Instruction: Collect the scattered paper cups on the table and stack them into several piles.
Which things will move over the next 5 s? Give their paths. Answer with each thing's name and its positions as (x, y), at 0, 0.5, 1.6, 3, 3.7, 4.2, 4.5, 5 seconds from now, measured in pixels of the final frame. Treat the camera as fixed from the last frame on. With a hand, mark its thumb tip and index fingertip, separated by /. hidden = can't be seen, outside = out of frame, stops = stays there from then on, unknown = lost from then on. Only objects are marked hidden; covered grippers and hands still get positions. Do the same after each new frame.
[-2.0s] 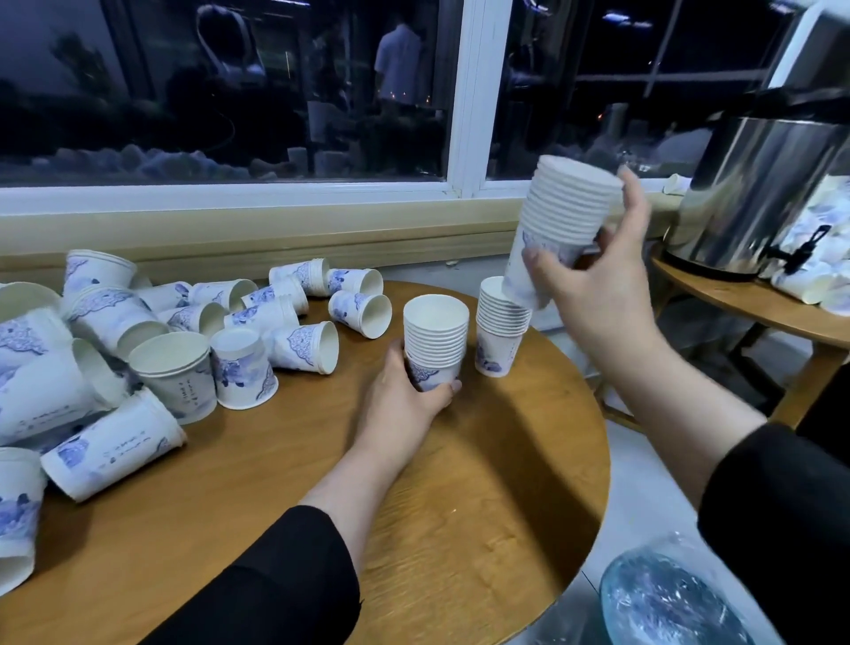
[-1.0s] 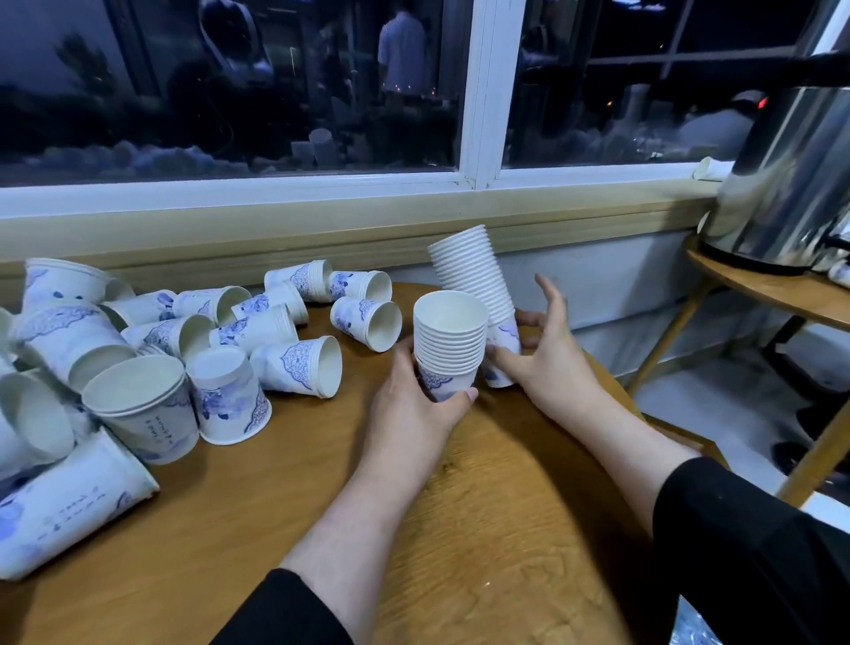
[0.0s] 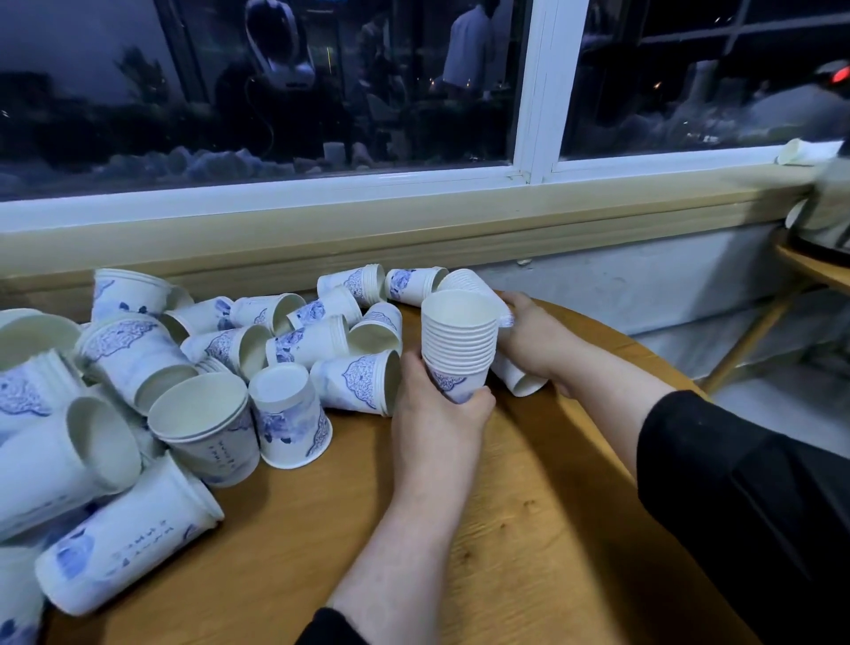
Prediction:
stack of paper cups: (467, 286) (569, 170) (532, 214) hidden hidden hidden hidden hidden
stack of paper cups: (515, 370) (554, 261) (518, 290) hidden hidden hidden hidden hidden
stack of paper cups: (458, 346) (469, 346) (507, 343) (529, 264) stops
blue-patterned paper cup: (359, 382) (359, 382) (359, 382) (380, 379) (386, 399) (381, 361) (355, 449) (359, 459)
blue-patterned paper cup: (416, 285) (416, 285) (416, 285) (416, 285) (409, 278) (395, 283) (435, 304) (381, 410)
blue-patterned paper cup: (376, 330) (376, 330) (376, 330) (376, 330) (376, 330) (376, 330) (376, 330) (385, 368)
left hand: (483, 390)/(443, 363) (490, 395)/(454, 357) (517, 383)/(494, 346) (394, 408)/(381, 325) (365, 412)/(368, 357) (401, 400)/(357, 330) (378, 497)/(339, 432) (388, 509)/(339, 438)
right hand: (470, 325)/(491, 295) (528, 255)/(591, 184) (485, 356)/(523, 290) (419, 303)/(422, 282) (411, 298)/(405, 285) (404, 332)/(395, 312) (474, 337)/(483, 324) (447, 402)/(422, 360)

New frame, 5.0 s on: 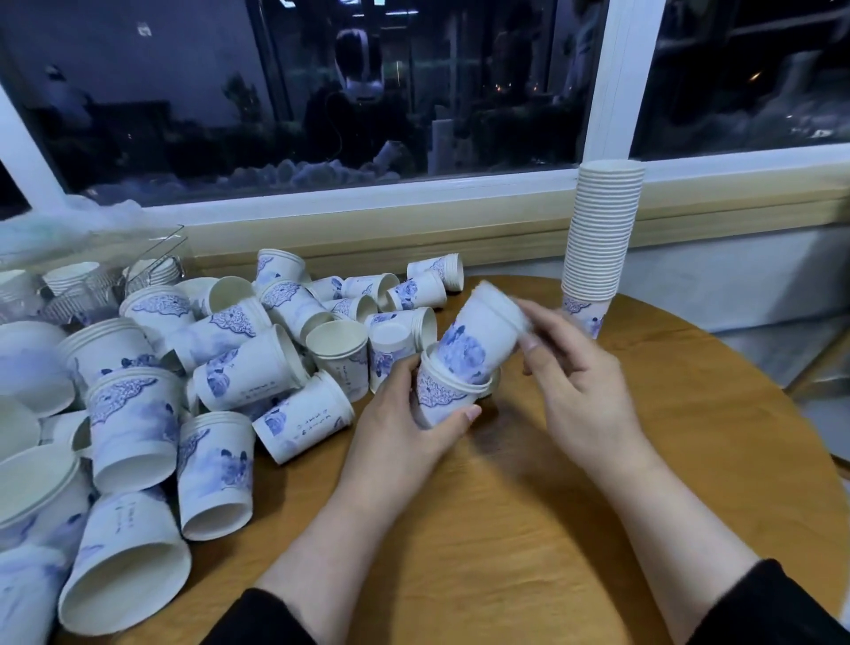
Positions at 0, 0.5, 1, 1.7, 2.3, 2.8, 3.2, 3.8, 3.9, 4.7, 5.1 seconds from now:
blue-patterned paper cup: (448, 392) (415, 382) (432, 381) (362, 397) (357, 395) (387, 409) (362, 391) (374, 389) (382, 392) (494, 377) (615, 338)
blue-patterned paper cup: (479, 334) (425, 351) hidden hidden hidden hidden hidden hidden hidden hidden hidden
blue-patterned paper cup: (464, 333) (471, 360) (500, 319) (369, 361) hidden hidden hidden hidden hidden hidden hidden
blue-patterned paper cup: (390, 351) (390, 351) (390, 351) (415, 348) (438, 344) (415, 368) (366, 354) hidden hidden hidden hidden
blue-patterned paper cup: (405, 326) (405, 326) (405, 326) (405, 326) (405, 326) (405, 326) (405, 326) (453, 315) (466, 277) (508, 340) hidden
left hand: (476, 414)/(440, 366) (445, 400)/(413, 372) (454, 412)/(420, 356) (396, 418)/(351, 383) (390, 418)/(349, 381) (414, 445)/(380, 389) (394, 423)/(358, 387) (401, 422)/(366, 390) (407, 428)/(370, 394) (501, 428)/(486, 380) (528, 372)/(515, 330)
right hand: (525, 335)/(511, 300) (490, 397)/(470, 376) (553, 288)/(527, 326) (413, 374)/(418, 320) (422, 355)/(442, 309) (384, 365)/(382, 351) (447, 305)/(430, 304) (466, 304)/(467, 289) (478, 266)/(485, 232) (481, 425)/(496, 354) (594, 366)/(630, 315)

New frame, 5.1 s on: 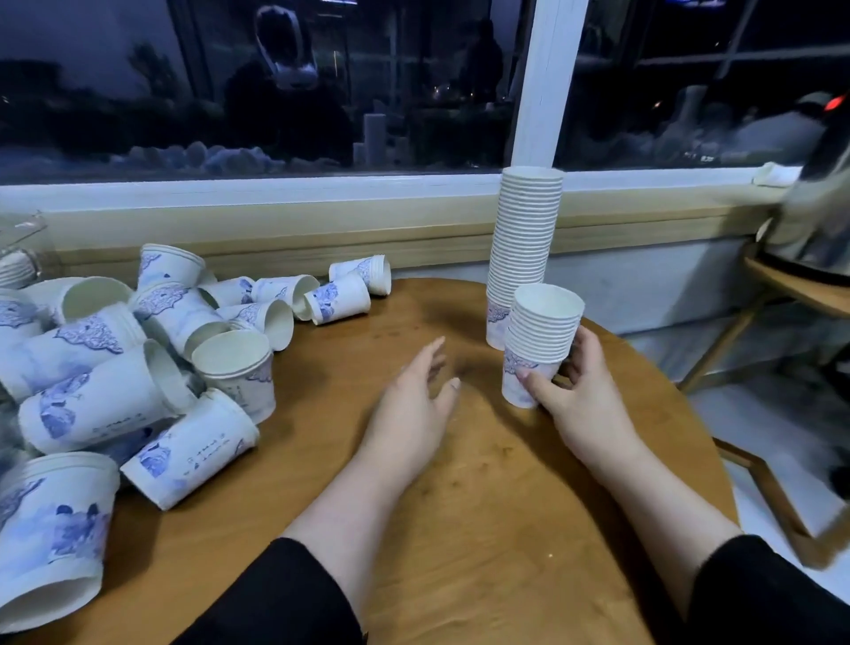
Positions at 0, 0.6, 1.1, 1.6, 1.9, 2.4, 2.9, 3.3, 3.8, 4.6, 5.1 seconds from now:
blue-patterned paper cup: (539, 346) (540, 339) (540, 339) (540, 339) (540, 339) (540, 339) (540, 339) (540, 339) (540, 339) (560, 334) (530, 320)
blue-patterned paper cup: (337, 299) (337, 299) (338, 297) (345, 308) (340, 307) (345, 316) (358, 349) (379, 334) (589, 203) (576, 285) hidden
blue-patterned paper cup: (363, 274) (363, 274) (363, 274) (363, 274) (362, 272) (395, 268) (375, 312) (400, 306) (615, 163) hidden hidden
left hand: (455, 382)/(442, 338) (360, 328)/(352, 317) (328, 313)/(322, 300) (360, 316)/(331, 292) (355, 313)/(323, 290) (356, 332)/(322, 293) (370, 373)/(340, 319) (388, 377)/(356, 308) (456, 387)/(438, 325) (542, 389)/(536, 322) (451, 357)/(454, 333)
right hand: (519, 374)/(553, 323) (416, 363)/(413, 347) (358, 294)/(361, 283) (382, 279)/(366, 281) (378, 278)/(367, 272) (413, 271)/(425, 249) (400, 304)/(379, 294) (366, 335)/(392, 294) (571, 195)/(618, 159) (536, 348)/(578, 305) (525, 386)/(535, 388)

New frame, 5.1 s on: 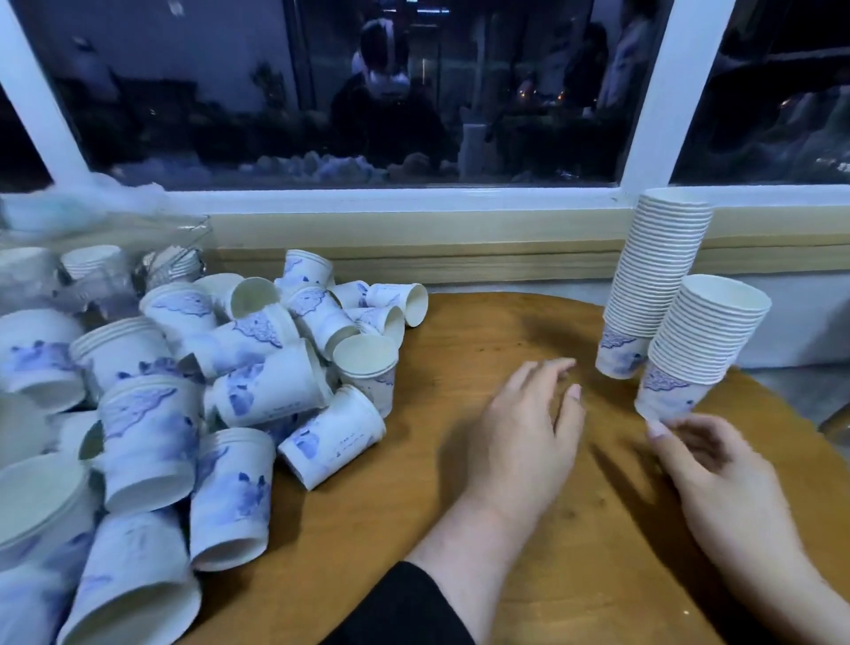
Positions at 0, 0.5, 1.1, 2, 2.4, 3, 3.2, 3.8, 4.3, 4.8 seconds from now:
paper cup with blue flower and writing: (332, 436) (346, 419) (353, 427) (302, 473) (94, 446) (197, 454) (282, 481) (449, 467) (491, 492) (495, 488)
blue-patterned paper cup: (367, 371) (367, 371) (414, 370) (297, 428) hidden hidden hidden hidden hidden hidden
blue-patterned paper cup: (270, 386) (270, 386) (270, 386) (270, 386) (288, 386) (312, 263) (300, 374) (471, 411) hidden hidden
blue-patterned paper cup: (232, 497) (232, 497) (232, 497) (232, 497) (232, 497) (232, 497) (232, 497) (232, 497) (301, 471) (321, 482)
left hand: (572, 387)/(572, 362) (363, 466)/(353, 408) (358, 452)/(335, 374) (332, 513)/(285, 426) (142, 470)/(66, 409) (225, 503)/(166, 410) (314, 533)/(260, 416) (394, 531)/(370, 418) (297, 506)/(301, 426) (331, 474)/(297, 418)
right hand: (645, 426)/(656, 428) (398, 409)/(398, 350) (438, 367)/(432, 376) (359, 382)/(334, 374) (272, 413)/(290, 389) (343, 270)/(303, 272) (302, 367)/(284, 344) (424, 493)/(468, 392) (460, 526)/(515, 416) (464, 521)/(520, 418)

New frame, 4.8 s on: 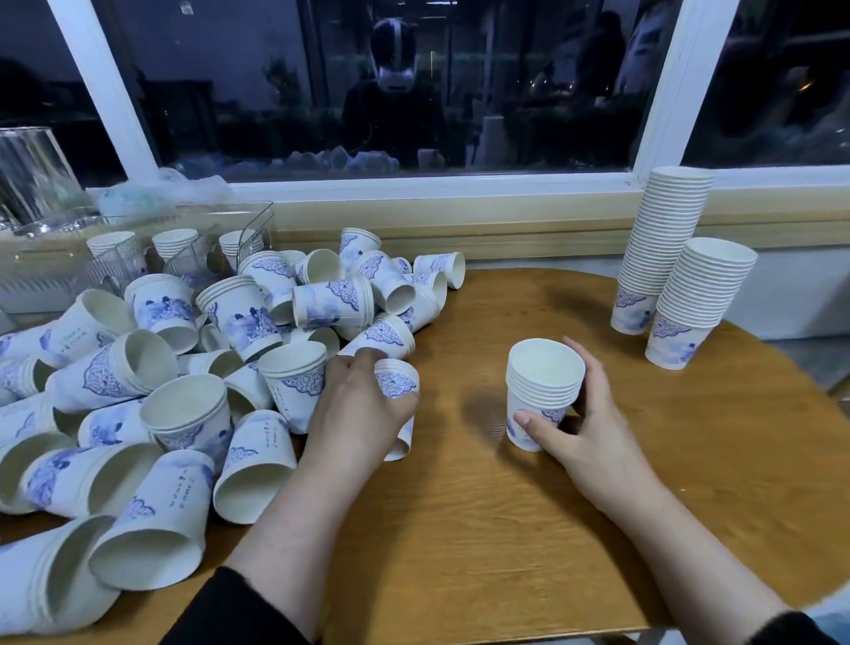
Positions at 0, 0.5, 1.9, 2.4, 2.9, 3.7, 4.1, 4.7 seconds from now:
paper cup with blue flower and writing: (542, 395) (523, 399) (380, 377) (373, 369) (380, 381) (374, 368) (385, 363) (455, 353)
blue-patterned paper cup: (396, 406) (452, 305) (378, 347) hidden hidden hidden hidden hidden
blue-patterned paper cup: (381, 339) (381, 339) (381, 339) (432, 343) (388, 313) (374, 335) hidden hidden
blue-patterned paper cup: (333, 303) (333, 303) (333, 303) (333, 303) (388, 320) (461, 342) (475, 283) (468, 311)
left hand: (412, 390)/(381, 352) (478, 295)/(435, 269) (416, 396)/(372, 343) (408, 390)/(365, 341) (418, 398)/(370, 339) (409, 398)/(362, 348) (417, 396)/(375, 342) (470, 405)/(433, 341)
right hand: (519, 419)/(561, 341) (501, 429)/(538, 347) (426, 355)/(430, 327) (450, 341)/(443, 341) (429, 296)/(415, 285) (456, 316)/(485, 285) (503, 261)/(491, 267) (449, 350)/(439, 304)

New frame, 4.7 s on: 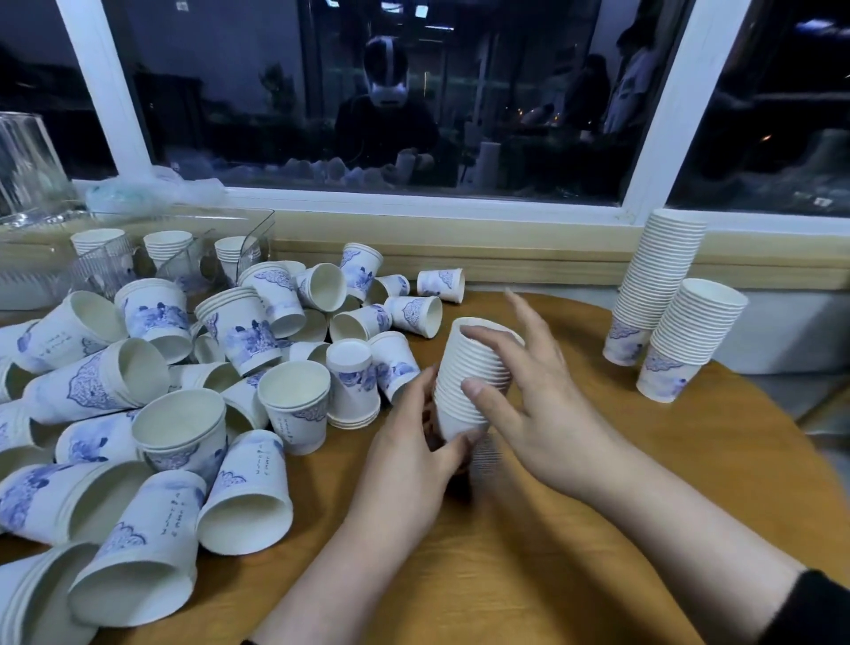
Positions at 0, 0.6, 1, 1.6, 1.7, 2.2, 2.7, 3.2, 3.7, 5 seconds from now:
paper cup with blue flower and writing: (471, 382) (611, 404) (701, 381) (670, 381) stops
blue-patterned paper cup: (394, 366) (394, 366) (394, 366) (394, 366) (394, 366) (408, 360) (398, 414) (403, 392) (409, 394) (368, 431)
blue-patterned paper cup: (414, 315) (414, 315) (414, 315) (414, 315) (414, 315) (414, 315) (414, 315) (415, 314) (466, 296) (369, 407)
blue-patterned paper cup: (352, 383) (352, 383) (352, 383) (352, 383) (352, 383) (352, 383) (352, 383) (352, 383) (352, 383) (362, 359)
left hand: (483, 434)/(446, 366) (573, 472)/(580, 378) (569, 445)/(563, 401) (415, 379)/(424, 371) (399, 379)/(408, 371) (387, 385)/(395, 380) (427, 393)/(389, 360) (429, 420)/(390, 361) (439, 416)/(406, 369) (404, 460)/(363, 391)
right hand: (468, 378)/(458, 331) (573, 430)/(617, 361) (664, 402)/(711, 359) (481, 409)/(497, 389) (433, 384)/(455, 361) (400, 348)/(419, 312) (452, 373)/(430, 359) (425, 347)/(420, 328) (498, 293)/(509, 267) (369, 368)/(376, 345)

